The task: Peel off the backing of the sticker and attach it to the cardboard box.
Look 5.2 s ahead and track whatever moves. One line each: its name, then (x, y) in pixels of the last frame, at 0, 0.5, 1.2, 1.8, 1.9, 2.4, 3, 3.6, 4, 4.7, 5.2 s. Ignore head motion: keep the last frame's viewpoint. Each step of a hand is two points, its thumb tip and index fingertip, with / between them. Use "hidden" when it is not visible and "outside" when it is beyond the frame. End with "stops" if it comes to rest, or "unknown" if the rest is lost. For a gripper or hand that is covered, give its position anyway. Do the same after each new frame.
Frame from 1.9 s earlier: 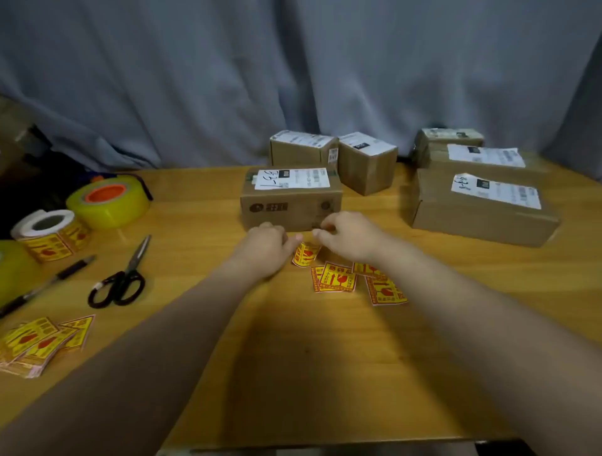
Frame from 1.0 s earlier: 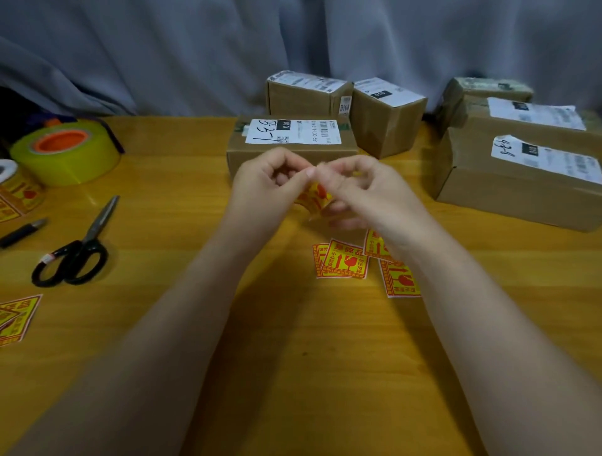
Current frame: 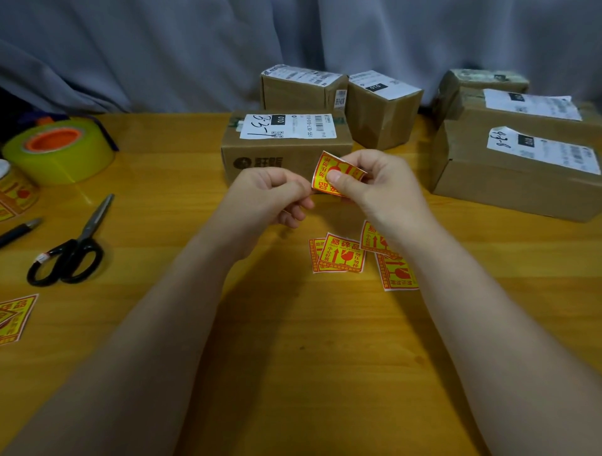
yellow and red fragile sticker: (337, 176) (337, 177) (315, 181) (320, 180) (321, 180) (365, 148) (357, 142) (355, 159) (405, 95) (396, 76) (334, 143)
white curled sticker backing: hidden hidden hidden (307, 182) (306, 182) (287, 181) (295, 216) (276, 235) (294, 240) stops
cardboard box with black printed logo: (287, 149) (287, 149) (287, 149) (287, 149) (287, 149) (287, 149) (287, 149) (287, 149) (287, 149) (310, 140) (304, 149)
left hand: (308, 189)/(316, 194) (310, 190)/(317, 195) (311, 186)/(317, 189) (291, 181)/(302, 188) (288, 180)/(300, 187) (267, 182)/(266, 183) (282, 203)/(289, 204) (263, 223)/(267, 229) (247, 169)/(218, 152) (290, 183)/(247, 84) (282, 189)/(281, 103)
right hand: (325, 171)/(325, 169) (325, 171)/(324, 169) (315, 178)/(309, 184) (329, 171)/(326, 174) (331, 170)/(327, 173) (387, 138)/(378, 137) (374, 144)/(360, 142) (360, 157)/(377, 132) (351, 153)/(376, 115) (343, 141)/(398, 81) (335, 127)/(333, 111)

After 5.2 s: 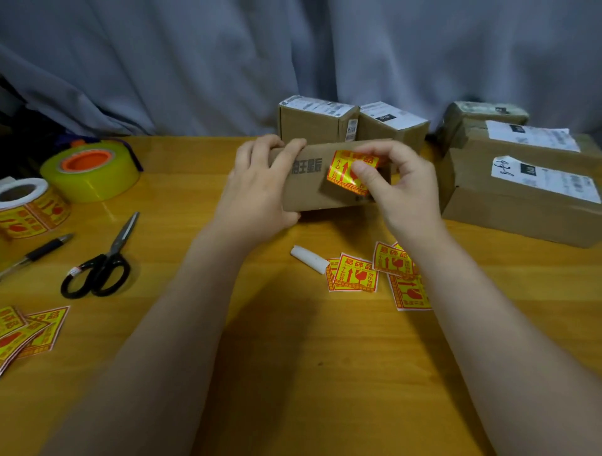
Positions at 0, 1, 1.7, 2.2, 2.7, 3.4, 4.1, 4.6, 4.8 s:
yellow and red fragile sticker: (352, 172) (340, 155) (337, 157) (338, 158) (337, 159) (330, 169) (331, 173) (321, 187) (294, 183)
cardboard box with black printed logo: (325, 177) (325, 161) (321, 163) (322, 163) (321, 161) (318, 168) (317, 169) (307, 173) (284, 168)
left hand: (300, 211)/(302, 135) (313, 127)/(304, 131) (324, 134)/(299, 131) (325, 131)/(299, 132) (339, 160)/(301, 130) (322, 199)/(301, 133) (328, 159)/(306, 141) (303, 186)/(295, 151) (273, 166)/(270, 144)
right hand: (353, 158)/(351, 143) (337, 135)/(355, 95) (335, 135)/(352, 93) (343, 138)/(345, 127) (343, 129)/(345, 123) (333, 189)/(341, 137) (336, 153)/(342, 138) (328, 197)/(330, 151) (312, 176)/(306, 144)

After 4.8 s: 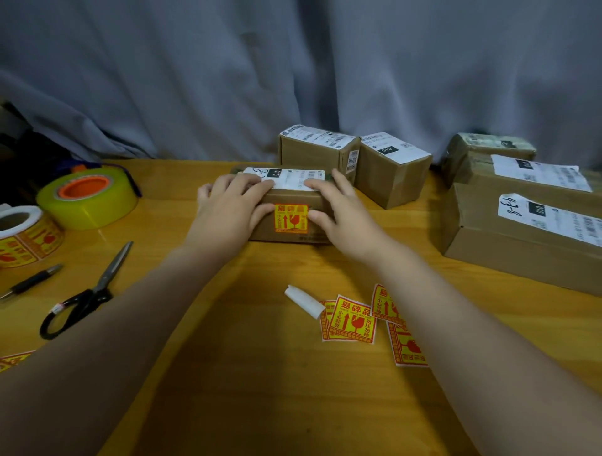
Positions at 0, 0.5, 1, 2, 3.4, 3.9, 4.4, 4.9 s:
cardboard box with black printed logo: (280, 204) (268, 205) stops
yellow and red fragile sticker: (353, 320) (353, 320) (347, 307) (366, 251) (345, 237) (340, 255) (338, 260) (344, 255)
left hand: (269, 200)/(268, 177) (322, 254)/(318, 233) (311, 273)/(314, 266) (341, 253)/(343, 257) (332, 246)/(339, 251) (335, 252)/(343, 256) (337, 253)/(343, 256) (346, 250)/(346, 251)
right hand: (309, 211)/(304, 178) (342, 249)/(347, 233) (334, 319)/(344, 293) (345, 246)/(358, 205) (339, 249)/(339, 242) (339, 252)/(337, 246) (338, 252)/(336, 248) (346, 241)/(340, 244)

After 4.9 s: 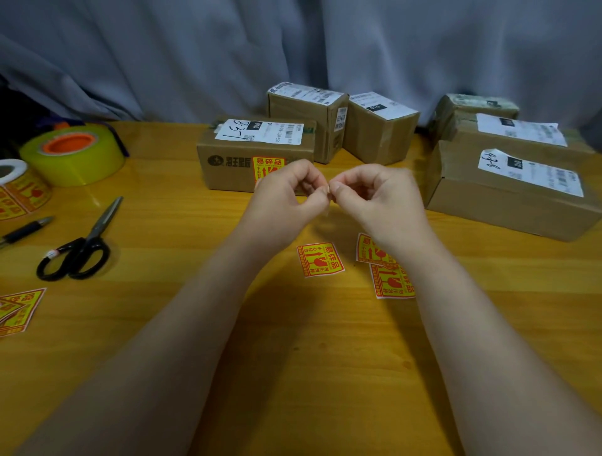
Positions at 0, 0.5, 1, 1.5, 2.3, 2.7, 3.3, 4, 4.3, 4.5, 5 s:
yellow and red fragile sticker: (329, 195) (326, 178) (325, 179) (327, 185) (323, 189) (326, 195) (334, 193) (319, 184) (319, 197) (329, 189) (333, 182)
white creased sticker backing: hidden (330, 184) (327, 182) (329, 187) (324, 190) (327, 196) (334, 193) (319, 184) (317, 197) (327, 183) (324, 178)
left hand: (331, 190)/(331, 192) (322, 183)/(329, 190) (322, 181)/(326, 190) (326, 183)/(329, 192) (319, 173)/(322, 187) (319, 179)/(318, 196) (325, 180)/(322, 198) (310, 172)/(314, 181) (306, 173)/(314, 176) (318, 187)/(336, 155) (323, 172)/(328, 165)
right hand: (331, 184)/(326, 186) (338, 181)/(333, 187) (341, 170)/(328, 178) (331, 180)/(328, 182) (324, 177)/(318, 179) (332, 183)/(322, 182) (341, 169)/(333, 185) (324, 179)/(324, 155) (326, 200)/(316, 188) (335, 185)/(335, 177) (341, 173)/(343, 169)

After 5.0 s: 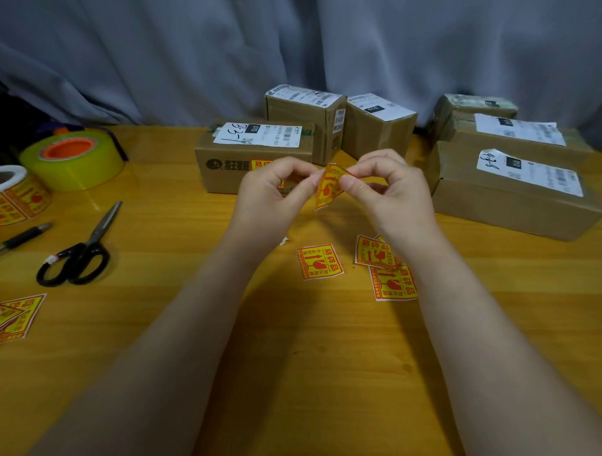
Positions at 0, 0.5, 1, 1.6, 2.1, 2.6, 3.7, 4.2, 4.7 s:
yellow and red fragile sticker: (331, 185) (337, 178) (331, 197) (338, 207) (339, 185) (345, 182) (351, 182) (340, 179) (339, 179)
white creased sticker backing: (321, 181) (318, 175) (312, 192) (323, 207) (318, 190) (313, 186) (342, 266) stops
left hand: (321, 175)/(326, 168) (312, 170)/(317, 170) (313, 195)/(320, 176) (328, 203)/(334, 200) (319, 179)/(328, 180) (309, 173)/(318, 172) (310, 168)/(316, 179) (328, 203)/(330, 207) (327, 202)/(328, 206)
right hand: (338, 176)/(341, 172) (343, 173)/(343, 173) (336, 185)/(336, 185) (330, 193)/(334, 190) (339, 171)/(346, 174) (352, 163)/(359, 170) (330, 186)/(357, 164) (329, 192)/(350, 161) (326, 192)/(349, 159)

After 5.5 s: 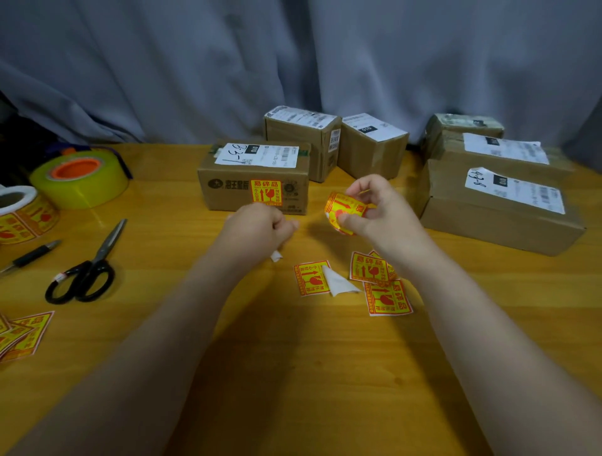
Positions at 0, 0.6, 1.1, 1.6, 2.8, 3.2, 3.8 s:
yellow and red fragile sticker: (345, 212) (331, 218) (402, 177) (534, 212) (396, 192) (396, 187) (392, 188)
long cardboard box with white label: (500, 207) (500, 207) (500, 207) (474, 202) (372, 189) stops
left hand: (296, 224)/(284, 238) (332, 210)/(322, 206) (392, 171)/(391, 179) (458, 221)/(427, 175) (352, 219)/(383, 151) (351, 215)/(388, 159) (352, 210)/(385, 160)
right hand: (334, 216)/(344, 194) (322, 229)/(321, 181) (402, 184)/(409, 196) (537, 210)/(539, 229) (396, 168)/(409, 204) (394, 162)/(411, 185) (392, 167)/(418, 176)

